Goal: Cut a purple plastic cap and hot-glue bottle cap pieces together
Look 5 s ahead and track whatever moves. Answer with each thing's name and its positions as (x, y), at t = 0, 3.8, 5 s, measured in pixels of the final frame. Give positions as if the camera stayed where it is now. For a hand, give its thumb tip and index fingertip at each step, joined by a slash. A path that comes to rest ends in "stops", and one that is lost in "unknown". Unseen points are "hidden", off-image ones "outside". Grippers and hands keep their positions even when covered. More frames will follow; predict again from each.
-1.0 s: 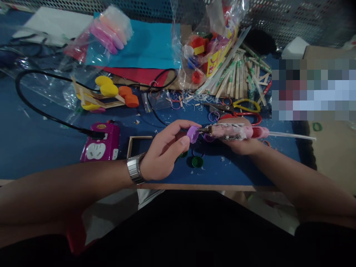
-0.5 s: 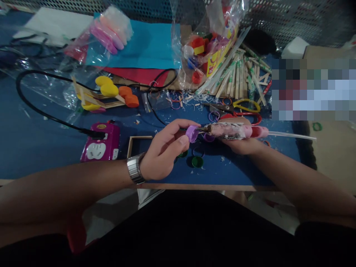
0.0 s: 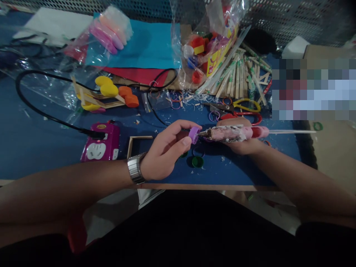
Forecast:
purple plastic bottle cap: (194, 135) (190, 139) (186, 135)
pink hot glue gun: (234, 133) (230, 132) (226, 135)
left hand: (193, 136)/(201, 131) (188, 135)/(194, 137) (183, 125)/(192, 138)
right hand: (216, 138)/(224, 143) (214, 139)/(215, 142) (214, 145)/(210, 141)

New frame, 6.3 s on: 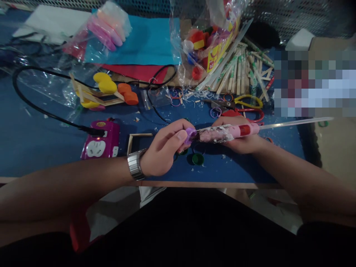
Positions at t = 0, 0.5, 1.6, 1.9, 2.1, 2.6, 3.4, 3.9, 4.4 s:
purple plastic bottle cap: (190, 135) (190, 136) (191, 135) (190, 135) (190, 135) (190, 134) (202, 140) (205, 145) (205, 142)
pink hot glue gun: (225, 133) (226, 134) (225, 134) (227, 130) (228, 129) (233, 125) (235, 123) (233, 132) (234, 126)
left hand: (190, 128)/(192, 141) (190, 129)/(193, 141) (192, 128)/(190, 143) (190, 127)/(189, 142) (188, 127)/(192, 140) (188, 127)/(193, 138) (207, 145)/(200, 145) (209, 149)/(205, 149) (208, 146)/(204, 146)
right hand: (212, 142)/(215, 138) (212, 141)/(215, 138) (212, 142)/(213, 138) (215, 140)/(213, 139) (214, 138)/(213, 137) (215, 138)/(215, 134) (210, 139)/(206, 136) (206, 147)/(206, 144) (205, 145)/(207, 140)

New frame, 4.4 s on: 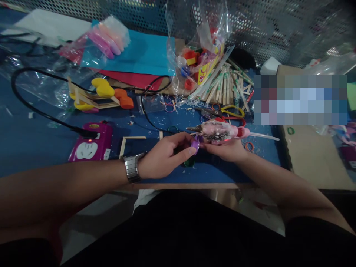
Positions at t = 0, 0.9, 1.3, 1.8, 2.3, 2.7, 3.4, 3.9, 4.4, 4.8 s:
purple plastic bottle cap: (195, 145) (192, 142) (192, 140) stops
pink hot glue gun: (220, 131) (220, 131) (219, 129) (219, 127) (219, 124) (217, 121) (216, 129) (210, 140) (218, 134) (221, 131)
left hand: (198, 148)/(195, 149) (194, 146)/(194, 140) (194, 145)/(194, 136) (193, 142)/(195, 134) (194, 141)/(194, 135) (194, 141)/(193, 132) (198, 144)/(197, 138) (198, 150)/(192, 147) (199, 146)/(192, 143) (197, 144)/(193, 138)
right hand: (196, 148)/(197, 144) (198, 141)/(195, 138) (199, 140)/(196, 132) (199, 138)/(202, 138) (198, 138)/(208, 142) (199, 140)/(202, 133) (199, 142)/(198, 134) (195, 152)/(197, 146) (196, 144)/(195, 142) (200, 139)/(196, 133)

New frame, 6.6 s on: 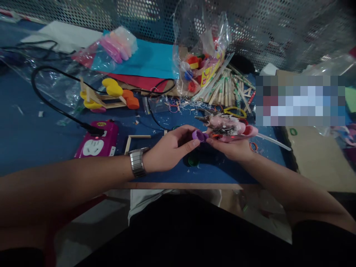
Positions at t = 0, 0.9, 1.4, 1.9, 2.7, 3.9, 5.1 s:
pink hot glue gun: (228, 126) (223, 134) (225, 134) (227, 133) (225, 133) (224, 135) (224, 129)
left hand: (203, 141)/(201, 136) (204, 146)/(201, 143) (204, 147)/(199, 145) (204, 149)/(198, 144) (204, 150)/(201, 142) (206, 151)/(201, 145) (203, 145)/(202, 142)
right hand: (203, 139)/(206, 135) (202, 147)/(200, 145) (203, 145)/(200, 145) (204, 144)/(203, 144) (205, 145)/(200, 140) (202, 148)/(202, 147) (201, 152)/(200, 135)

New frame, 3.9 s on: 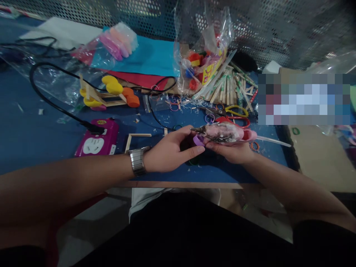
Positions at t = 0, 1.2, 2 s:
pink hot glue gun: (225, 133) (226, 128) (226, 125)
left hand: (206, 150)/(202, 144) (203, 144)/(203, 141) (206, 145)/(206, 141)
right hand: (203, 147)/(202, 146) (202, 151)/(201, 133) (203, 137)/(201, 134)

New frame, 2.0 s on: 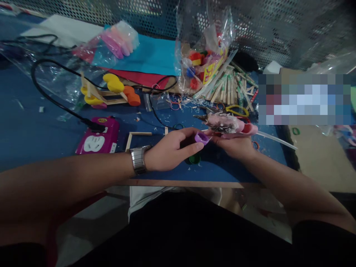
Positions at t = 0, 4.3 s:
left hand: (207, 144)/(207, 140) (207, 153)/(206, 147)

